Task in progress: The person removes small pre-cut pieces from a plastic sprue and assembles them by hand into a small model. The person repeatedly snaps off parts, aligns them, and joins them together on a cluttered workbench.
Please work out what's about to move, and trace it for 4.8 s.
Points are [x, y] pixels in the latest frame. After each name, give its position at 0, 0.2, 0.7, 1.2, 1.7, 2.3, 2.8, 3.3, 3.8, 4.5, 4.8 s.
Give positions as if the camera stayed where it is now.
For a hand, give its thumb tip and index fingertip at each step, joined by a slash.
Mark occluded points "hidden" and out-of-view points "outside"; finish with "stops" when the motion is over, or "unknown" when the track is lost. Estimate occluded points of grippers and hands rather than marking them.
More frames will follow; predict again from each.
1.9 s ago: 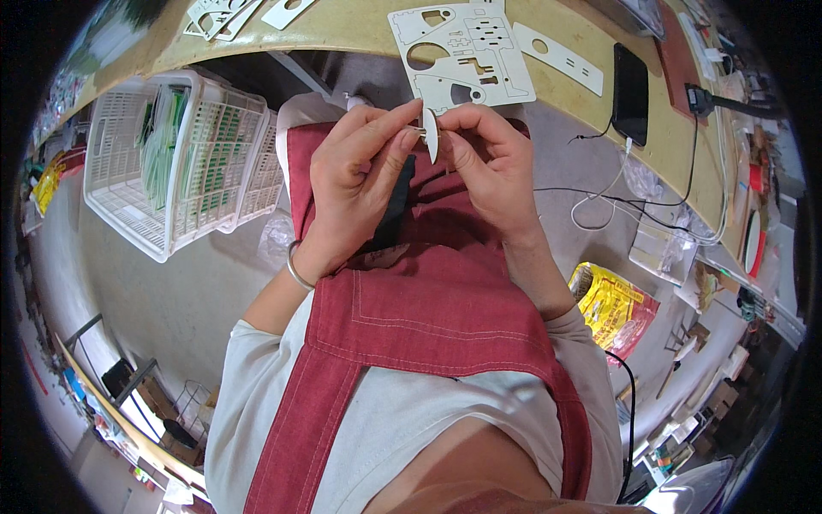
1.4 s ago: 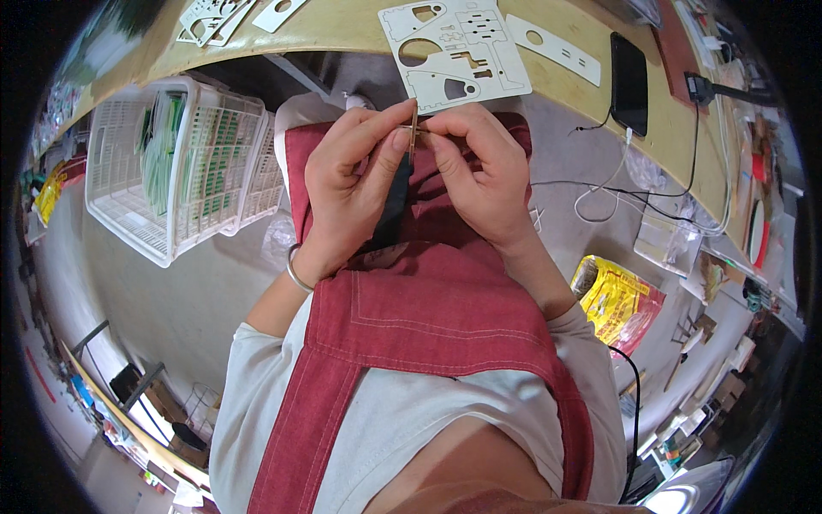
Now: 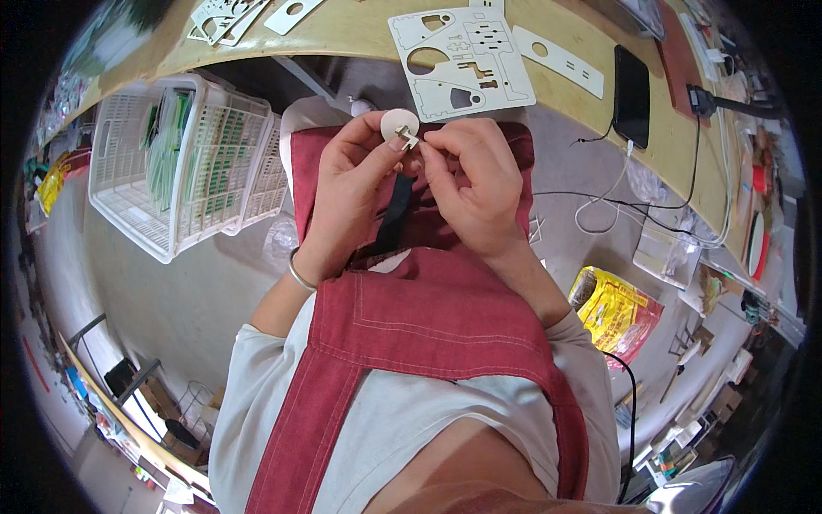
white disc with crank shaft: [399, 128] [404, 130] [409, 130] [422, 119] [423, 119] [416, 120] [412, 107] [343, 63] [333, 26] [350, 14] [335, 15]
left hand: [399, 136]/[405, 117] [404, 138]/[410, 121] [411, 143]/[414, 123] [418, 145]/[417, 115] [400, 136]/[414, 117] [406, 127]/[413, 117] [413, 133]/[408, 91] [342, 73]/[351, 54] [329, 35]/[333, 20] [349, 21]/[347, 5] [327, 21]/[322, 0]
right hand: [427, 152]/[433, 141] [424, 153]/[429, 139] [429, 151]/[434, 140] [440, 137]/[444, 129] [445, 133]/[443, 126] [441, 139]/[440, 128] [442, 129]/[441, 122] [457, 50]/[460, 42] [543, 71]/[544, 67] [493, 122]/[483, 75] [490, 123]/[482, 86]

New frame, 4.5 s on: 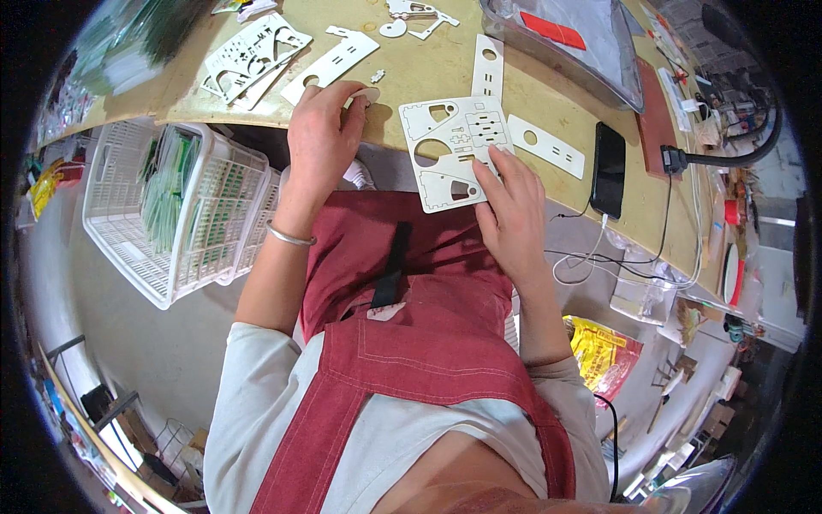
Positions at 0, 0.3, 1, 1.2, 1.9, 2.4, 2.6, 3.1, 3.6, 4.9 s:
white pre-cut sprue sheet: [457, 148] [457, 148] [440, 179] [445, 183] [452, 188] [454, 187] [452, 188] [446, 185] [446, 185] [452, 187]
white disc with crank shaft: [365, 96] [352, 96] stops
left hand: [362, 101]/[361, 84] [342, 98]/[338, 76] [428, 187]/[429, 177] [428, 190]/[432, 175] [429, 196]/[440, 184] [432, 197]/[445, 184] [433, 199]/[445, 183] [426, 199]/[433, 180] [424, 197]/[432, 179] [442, 206]/[446, 188]
right hand: [484, 205]/[479, 164] [483, 207]/[478, 176] [462, 240]/[486, 199] [484, 218]/[506, 183] [464, 229]/[468, 203] [466, 227]/[469, 203] [465, 227]/[466, 202] [458, 240]/[453, 210] [456, 241]/[451, 210] [462, 206]/[510, 154]

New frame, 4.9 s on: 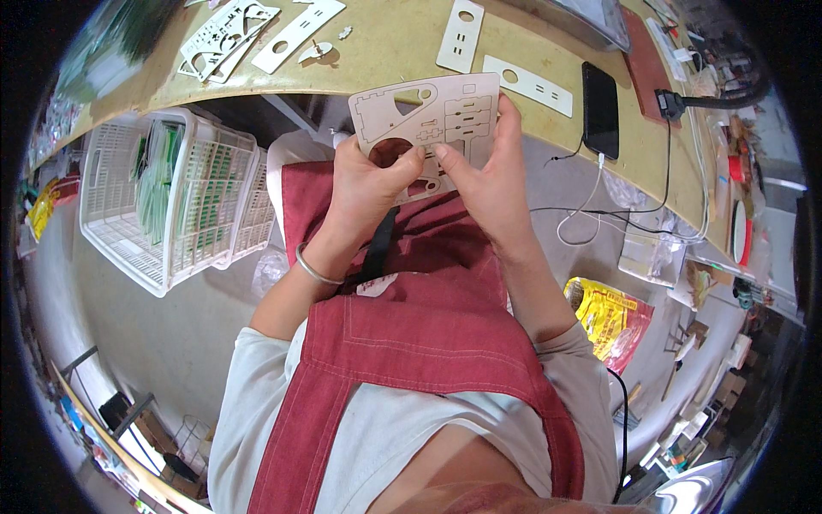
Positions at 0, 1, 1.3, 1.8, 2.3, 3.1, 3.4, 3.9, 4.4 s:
white pre-cut sprue sheet: [430, 130] [431, 132] [435, 130] [431, 135] [431, 143] [423, 135] [420, 134] [419, 118] [414, 121]
left hand: [419, 148]/[423, 131] [416, 142]/[419, 118] [420, 148]/[419, 118] [418, 149]/[425, 123] [417, 158]/[428, 128] [410, 148]/[419, 122] [405, 142]/[416, 121] [378, 115]/[405, 112] [409, 135]/[411, 122]
right hand: [442, 148]/[489, 92] [466, 143]/[483, 90] [458, 138]/[532, 70] [455, 144]/[508, 46] [451, 149]/[479, 47] [435, 162]/[450, 140] [456, 146]/[484, 105] [474, 130]/[453, 122] [464, 135]/[445, 128]

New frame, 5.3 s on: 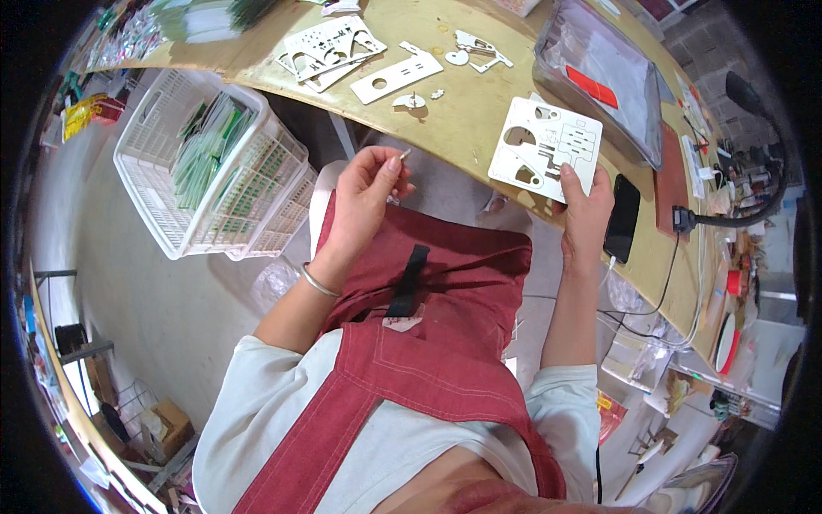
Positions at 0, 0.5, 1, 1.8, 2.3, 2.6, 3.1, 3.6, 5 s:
white disc with crank shaft: [410, 102] [410, 102] [410, 102] [419, 104] [432, 112] [436, 120] [439, 135] [445, 139] [452, 148]
small white clip piece: [405, 154] [389, 134] [413, 132] [434, 116] [439, 124] [442, 133] [449, 157] [460, 167] [467, 176]
left hand: [397, 161]/[403, 160] [381, 141]/[385, 137] [400, 140]/[397, 126] [420, 123]/[428, 107] [414, 122]/[426, 90] [424, 124]/[426, 114] [436, 147]/[441, 130] [440, 153]/[443, 132] [446, 169]/[453, 139]
right hand: [567, 166]/[576, 158] [478, 145]/[483, 132] [419, 125]/[419, 124] [447, 126]/[444, 118] [450, 136]/[449, 127] [455, 151]/[452, 141] [458, 179]/[456, 167] [470, 185]/[475, 175] [469, 185]/[482, 160]

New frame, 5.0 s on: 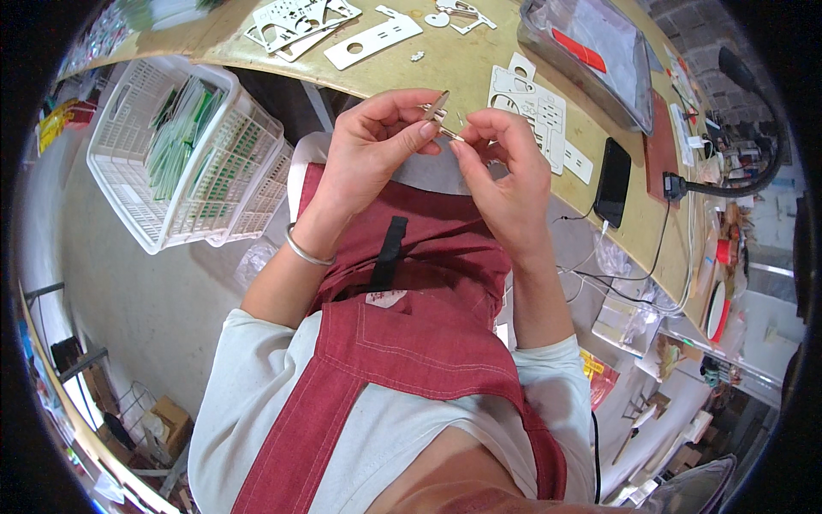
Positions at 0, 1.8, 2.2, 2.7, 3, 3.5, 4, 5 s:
white disc with crank shaft: [437, 108] [451, 119] [450, 126] [456, 132] [468, 132] [472, 135] [460, 137] [469, 127]
small white clip piece: [453, 136] [455, 141] [453, 144] [448, 151] [460, 151] [466, 154] [460, 156] [451, 144]
left hand: [431, 130]/[437, 98] [437, 139]/[440, 111] [439, 148]/[440, 113] [433, 155]/[433, 115] [435, 155]/[438, 116] [434, 145]/[444, 126] [433, 142]/[442, 132] [437, 137]/[434, 120]
right hand: [456, 146]/[469, 119] [459, 151]/[457, 145] [456, 154]/[457, 149] [450, 159]/[456, 154] [462, 162]/[469, 160] [472, 159]/[469, 158] [461, 164]/[463, 160] [455, 152]/[454, 148]

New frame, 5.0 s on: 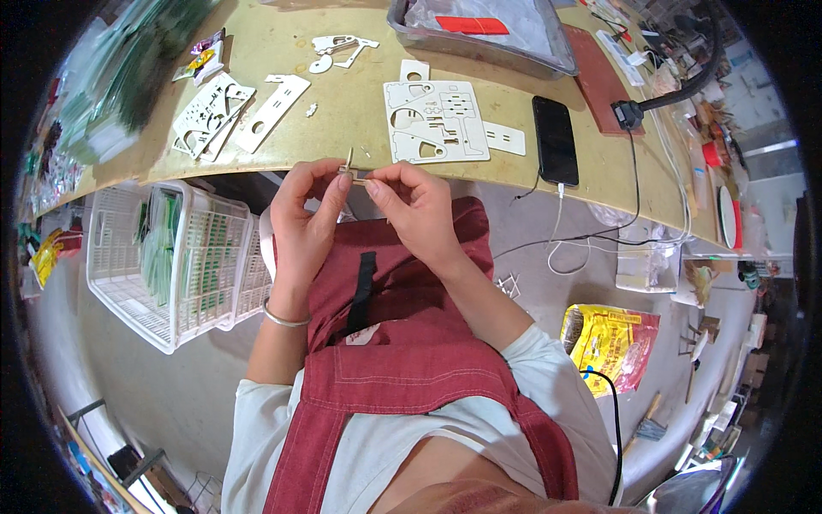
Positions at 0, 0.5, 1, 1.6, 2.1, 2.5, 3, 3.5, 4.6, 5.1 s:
white pre-cut sprue sheet: [434, 121] [434, 121] [434, 121] [431, 150] [442, 161] [437, 165] [439, 166] [412, 185] [442, 162] [414, 183]
white disc with crank shaft: [349, 167] [322, 120] stops
small white clip piece: [362, 181] [334, 130] hidden hidden hidden hidden hidden hidden hidden hidden
white triangular bracket piece: hidden hidden hidden hidden hidden hidden [403, 212] [386, 217] [294, 134] [290, 138]
left hand: [346, 180]/[339, 166] [320, 128]/[315, 120] [321, 137]/[313, 124] [398, 177]/[413, 175] [401, 196]/[414, 184] [392, 196]/[402, 179] [391, 202]/[401, 185] [396, 208]/[402, 196] [282, 137]/[267, 118] [362, 162]/[371, 146]
right hand: [367, 187]/[368, 182] [445, 161]/[459, 131] [452, 188]/[457, 155] [456, 204]/[465, 177] [487, 196]/[494, 168] [471, 197]/[474, 174] [469, 201]/[478, 173] [453, 217]/[457, 189] [476, 191]/[477, 169] [453, 203]/[455, 176]

